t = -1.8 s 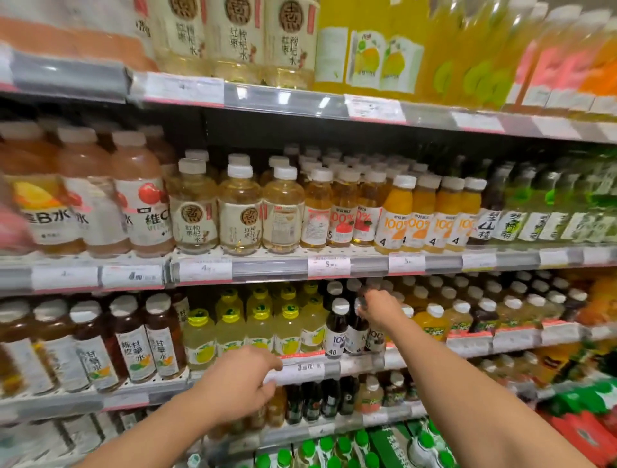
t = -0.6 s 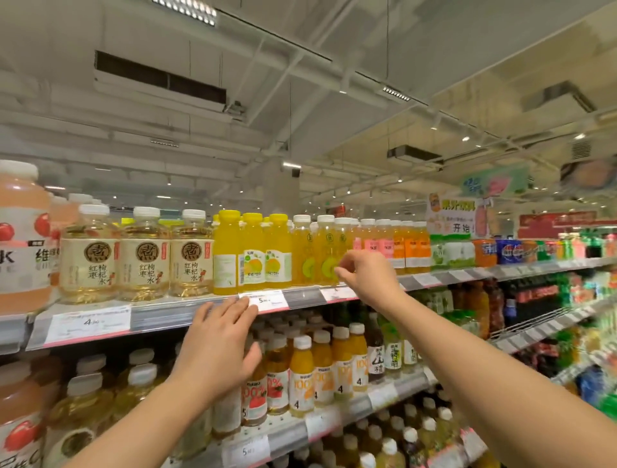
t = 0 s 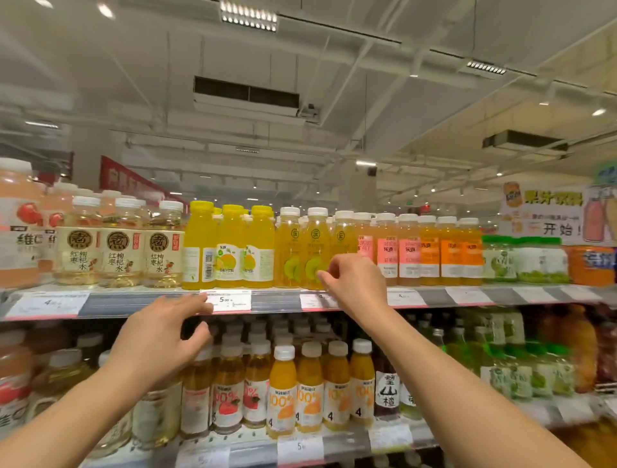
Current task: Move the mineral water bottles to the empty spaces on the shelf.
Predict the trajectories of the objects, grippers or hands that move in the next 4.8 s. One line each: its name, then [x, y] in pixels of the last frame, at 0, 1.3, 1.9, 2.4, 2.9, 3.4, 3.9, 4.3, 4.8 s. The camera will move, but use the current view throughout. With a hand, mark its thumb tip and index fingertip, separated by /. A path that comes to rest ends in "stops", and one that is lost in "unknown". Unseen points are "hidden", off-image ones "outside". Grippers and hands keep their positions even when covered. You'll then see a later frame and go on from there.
left hand: [209, 324]/[215, 311] [211, 332]/[211, 313] [225, 346]/[210, 308] outside/[373, 442] outside/[378, 426] outside/[372, 427] outside/[372, 429] outside outside
right hand: [318, 268]/[328, 277] [358, 316]/[371, 297] [360, 340]/[372, 301] [453, 415]/[443, 404] outside outside outside outside outside

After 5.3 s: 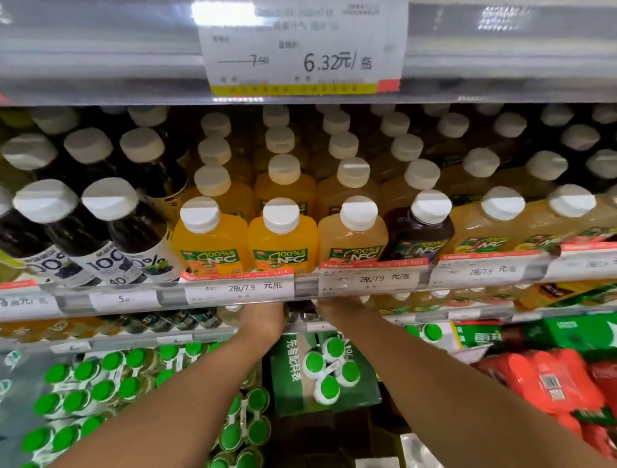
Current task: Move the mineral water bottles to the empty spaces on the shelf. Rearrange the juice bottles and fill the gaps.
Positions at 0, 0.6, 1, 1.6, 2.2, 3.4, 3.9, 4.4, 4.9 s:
dark purple NFC juice bottle: [308, 312] [308, 312] [308, 312] [308, 312] [308, 312] [326, 307] [268, 343] [285, 355] [372, 337]
pale peach NFC juice bottle: [431, 300] [431, 300] [431, 300] [431, 300] [452, 290] [412, 320] [320, 307] [313, 305] [318, 304]
left hand: [276, 308]/[278, 308] [286, 310]/[282, 302] [331, 350]/[340, 327] [442, 349]/[440, 326] [447, 380]/[442, 356] [318, 314]/[316, 305] [262, 359]/[256, 341] [281, 362]/[269, 346] [382, 346]/[373, 323]
right hand: [310, 296]/[308, 284] [348, 338]/[336, 301] [479, 365]/[476, 344] [499, 298]/[498, 295] [469, 291]/[469, 283] [439, 340]/[438, 315] [333, 319]/[335, 301] [320, 311]/[323, 306] [368, 360]/[364, 315]

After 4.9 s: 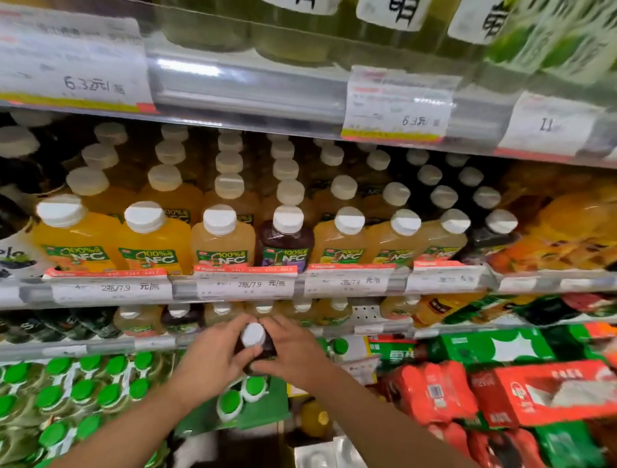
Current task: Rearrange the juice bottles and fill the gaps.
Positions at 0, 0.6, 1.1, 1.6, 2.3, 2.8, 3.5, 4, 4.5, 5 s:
dark purple NFC juice bottle: [258, 343] [381, 312] [372, 310] stops
dark purple NFC juice bottle: [181, 318] [193, 318] [190, 318] [188, 332] [150, 362] [81, 414] [145, 395] [357, 346] [411, 306] [396, 307]
pale peach NFC juice bottle: [399, 307] [399, 307] [399, 307] [399, 309] [275, 350] [176, 313] [185, 315] stops
left hand: [260, 350]/[256, 328] [178, 345]/[171, 331] [182, 323]/[175, 315] [171, 359]/[177, 327] [138, 377]/[132, 352] [67, 430]/[55, 404] [140, 399]/[132, 368] [337, 369]/[330, 335] [379, 338]/[378, 294] [367, 340]/[367, 287]
right hand: [252, 365]/[256, 323] [372, 320]/[385, 298] [370, 315]/[368, 297] [416, 313]/[406, 297] [278, 370]/[271, 346] [169, 309]/[174, 307] [176, 403]/[166, 363] [353, 370]/[355, 338] [402, 310]/[413, 302] [400, 311]/[398, 299]

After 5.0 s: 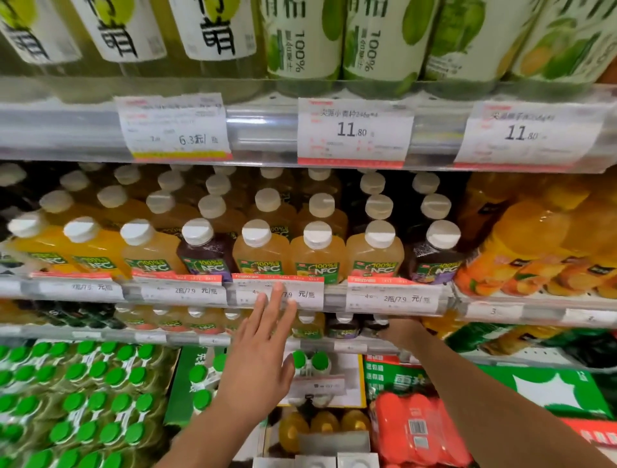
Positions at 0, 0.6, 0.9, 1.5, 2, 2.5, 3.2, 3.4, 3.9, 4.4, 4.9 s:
dark purple NFC juice bottle: [205, 251] [205, 251] [209, 251] [216, 252] [216, 261] [146, 255] [1, 285] [19, 291] [157, 306] [372, 268] [373, 261]
pale peach NFC juice bottle: [374, 253] [374, 253] [374, 253] [374, 253] [374, 259] [312, 248] [190, 238] [192, 248] [205, 251] stops
left hand: [292, 356]/[293, 301] [262, 293]/[267, 265] [222, 257]/[213, 211] [203, 251]/[204, 217] [200, 265]/[207, 234] [119, 256]/[96, 221] outside outside [153, 307]/[136, 251] [331, 336]/[329, 276] [287, 337]/[285, 302]
right hand: [380, 330]/[383, 317] [459, 261]/[467, 234] [434, 245]/[448, 223] [408, 250]/[418, 218] [372, 248]/[391, 235] [309, 242]/[335, 212] [177, 216]/[213, 214] [179, 238]/[203, 230] [155, 344]/[181, 273] [354, 297]/[372, 247] [371, 264]/[378, 238]

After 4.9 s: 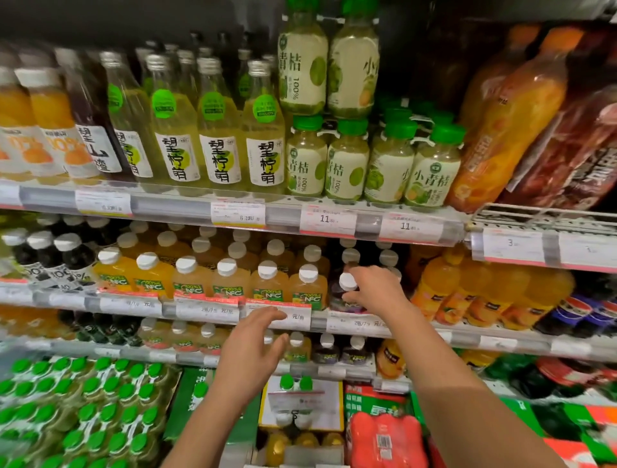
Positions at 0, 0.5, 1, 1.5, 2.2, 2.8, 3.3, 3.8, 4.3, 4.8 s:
left hand: [286, 333]/[286, 313] [333, 338]/[332, 317] [347, 378]/[344, 358] [320, 357]/[321, 348] [326, 348]/[329, 350] [365, 354]/[366, 347] [380, 279]/[391, 248] [499, 121]/[528, 63] [456, 53]/outside [521, 47]/outside
right hand: [343, 294]/[349, 278] [389, 281]/[381, 266] [384, 286]/[380, 270] [363, 385]/[366, 372] [352, 346]/[358, 352] [368, 353]/[363, 341] [420, 252]/[418, 232] [411, 271]/[410, 227] [502, 77]/outside outside

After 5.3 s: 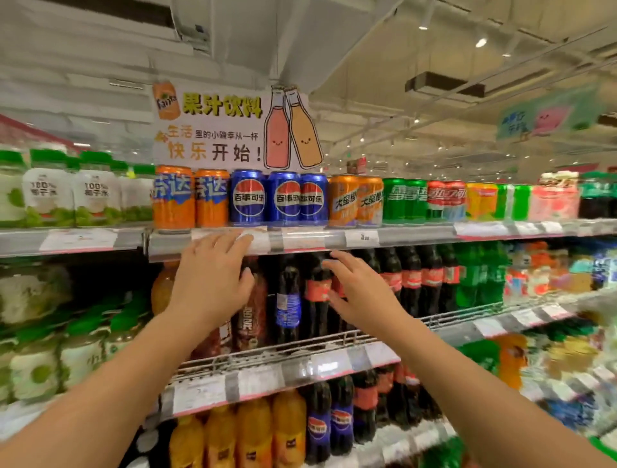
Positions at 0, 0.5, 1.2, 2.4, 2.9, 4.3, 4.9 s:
left hand: [248, 272]/[246, 241] [200, 281]/[212, 272] [183, 301]/[184, 292] [208, 421]/[221, 389] [211, 422]/[221, 394] [377, 408]/[368, 369] [431, 406]/[418, 375]
right hand: [330, 293]/[325, 262] [285, 293]/[280, 269] [238, 284]/[252, 276] [249, 429]/[257, 420] [249, 433]/[259, 416] [419, 403]/[404, 353] [529, 455]/[512, 427]

